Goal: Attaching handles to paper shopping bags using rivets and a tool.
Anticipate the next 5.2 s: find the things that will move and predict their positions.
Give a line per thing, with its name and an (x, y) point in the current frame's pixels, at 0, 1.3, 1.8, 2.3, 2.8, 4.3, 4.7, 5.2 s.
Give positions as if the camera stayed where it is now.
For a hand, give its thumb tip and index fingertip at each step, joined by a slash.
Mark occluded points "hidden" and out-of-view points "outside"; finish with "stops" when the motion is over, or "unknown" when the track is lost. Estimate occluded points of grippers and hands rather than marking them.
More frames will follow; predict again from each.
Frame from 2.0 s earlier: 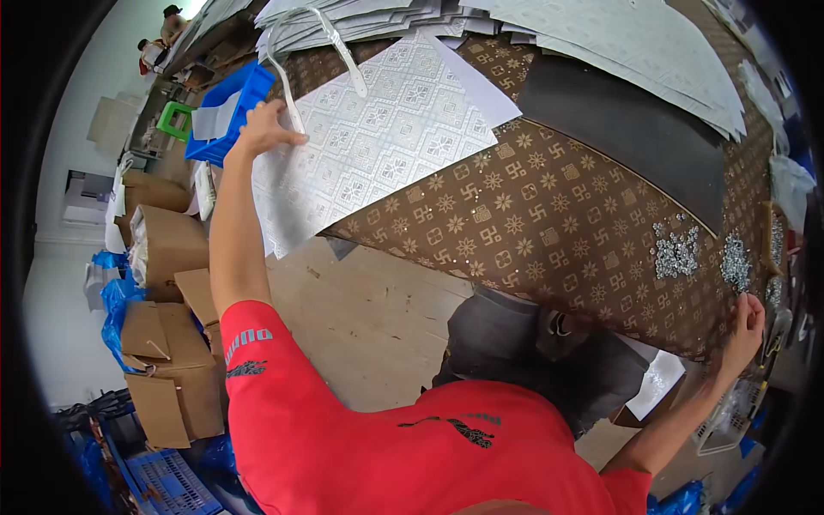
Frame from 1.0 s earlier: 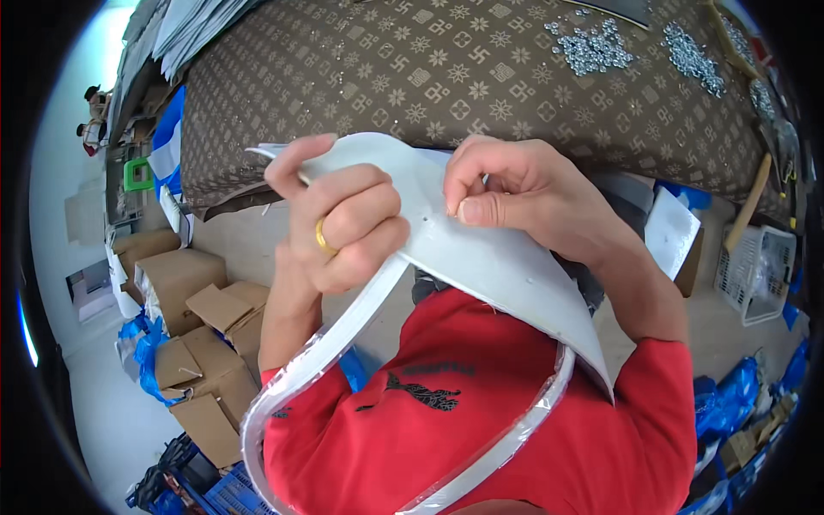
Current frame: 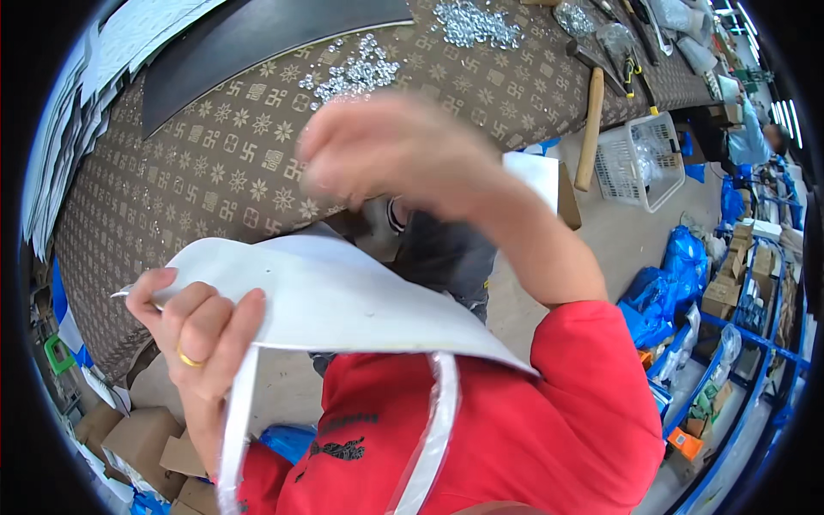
white patterned bag panel with handle: (341, 296) (316, 314) (322, 321) (276, 305) (220, 235) (209, 242) (244, 242) (244, 259)
left hand: (257, 329)/(255, 301) (257, 301)/(253, 297) (263, 332)/(261, 328) (145, 364)/(131, 362) (189, 313)/(175, 293) (227, 321)/(211, 310) (235, 327)/(227, 309) (241, 331)/(233, 312)
right hand: (335, 177)/(330, 160) (277, 273)/(280, 258) (281, 286)/(274, 248) (396, 76)/(398, 56) (407, 53)/(413, 48) (238, 256)/(230, 248) (402, 79)/(401, 69) (397, 42)/(402, 37)

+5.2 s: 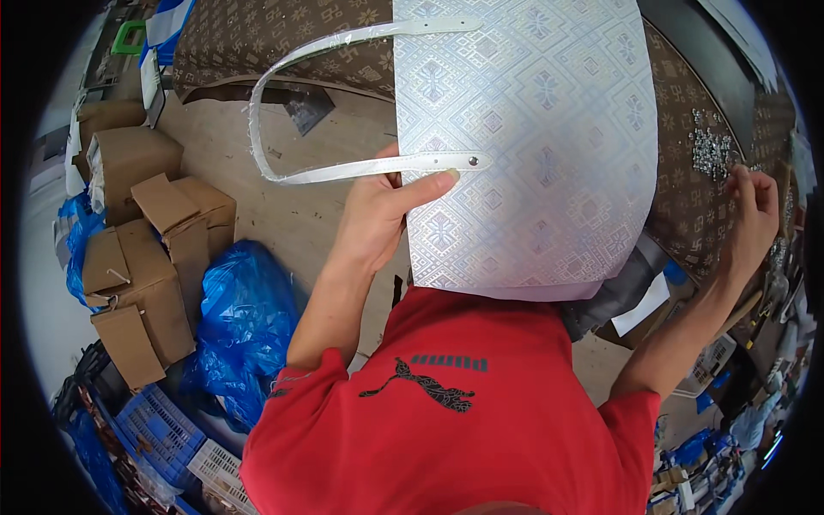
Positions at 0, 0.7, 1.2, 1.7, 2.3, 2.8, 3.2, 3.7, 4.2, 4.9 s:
white patterned bag panel with handle: (528, 135) (519, 127) (543, 113) (554, 119) (525, 98) (491, 109) outside (564, 312) (601, 313) (636, 296)
silver rivet cap: (472, 161) (442, 159) hidden hidden (437, 131) (414, 165) hidden hidden hidden hidden
silver rivet cap: hidden hidden (493, 175) (445, 149) (409, 131) (372, 165) hidden hidden hidden hidden
left hand: (450, 180)/(438, 150) (429, 174)/(416, 143) (481, 183)/(461, 159) (475, 178)/(459, 166) (345, 80)/(339, 73) (403, 57)/(380, 25) outside (494, 280)/(517, 274) (541, 253)/(564, 234) (596, 233)/(638, 188)
right hand: (736, 164)/(736, 163) (729, 168)/(732, 163) (507, 181)/(515, 169) (488, 148)/(503, 143) (753, 243)/(756, 241) (767, 252)/(768, 247) (804, 257)/(804, 236) (568, 271)/(557, 256) (598, 279)/(582, 243) (755, 244)/(757, 239)

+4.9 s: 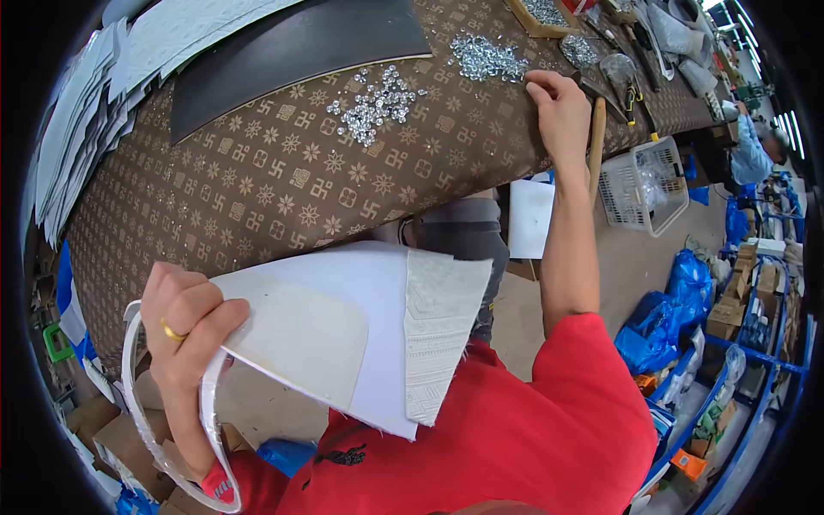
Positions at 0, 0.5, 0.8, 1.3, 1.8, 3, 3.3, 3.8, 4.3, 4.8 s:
white patterned bag panel with handle: (354, 322) (354, 335) (345, 349) (347, 356) (349, 353) (230, 284) (232, 291) (238, 269) (257, 266) (257, 267)
silver rivet cap: hidden hidden hidden hidden hidden (281, 366) (270, 371) (289, 361) (302, 357) (300, 356)
silver rivet cap: hidden hidden hidden hidden hidden (269, 382) (263, 387) (276, 377) (290, 371) (288, 370)
silver rivet cap: hidden hidden hidden hidden hidden hidden (223, 300) (212, 295) (234, 277) (235, 277)
silver rivet post: hidden hidden hidden (322, 335) (290, 332) hidden hidden hidden hidden hidden
left hand: (260, 336)/(237, 301) (265, 338)/(266, 322) (287, 355)/(288, 360) (283, 359)/(293, 360) (271, 369)/(255, 373) (212, 312)/(193, 298) (219, 315)/(201, 306) (215, 304)/(193, 286) (233, 295)/(218, 277) (236, 293)/(223, 275)
right hand: (535, 83)/(535, 76) (505, 80)/(498, 83) (335, 322)/(334, 317) (330, 330)/(332, 319) (351, 208)/(347, 191) (241, 278)/(233, 276) (231, 301)/(222, 290) (279, 209)/(269, 194) (437, 74)/(446, 69) (299, 131)/(297, 130)

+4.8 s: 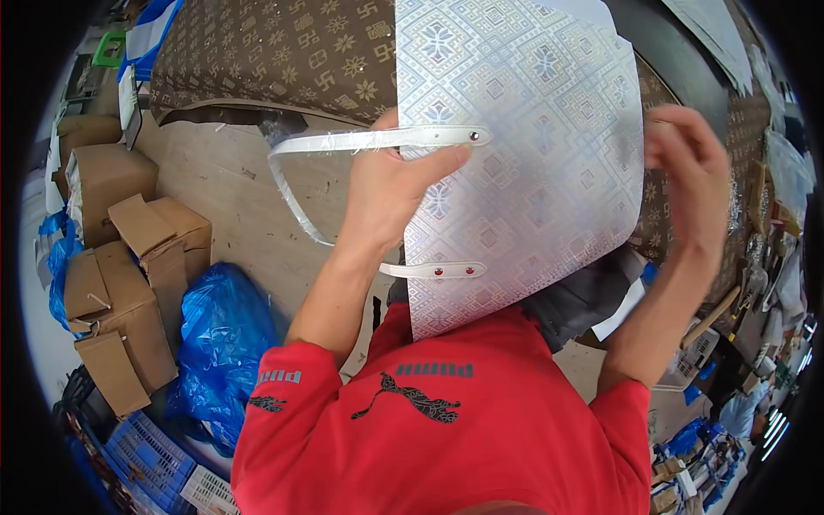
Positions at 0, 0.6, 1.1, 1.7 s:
white patterned bag panel with handle: (515, 154) (518, 158) (528, 98) hidden
silver rivet cap: (474, 135) (463, 129) (453, 123) hidden
silver rivet cap: hidden (457, 152) (404, 122) hidden
left hand: (465, 151)/(453, 117) (478, 157)/(461, 119) (432, 126)/(405, 82) unknown
right hand: (663, 126)/(656, 118) (469, 157)/(473, 146) (510, 146)/(532, 135) (686, 227)/(706, 213)

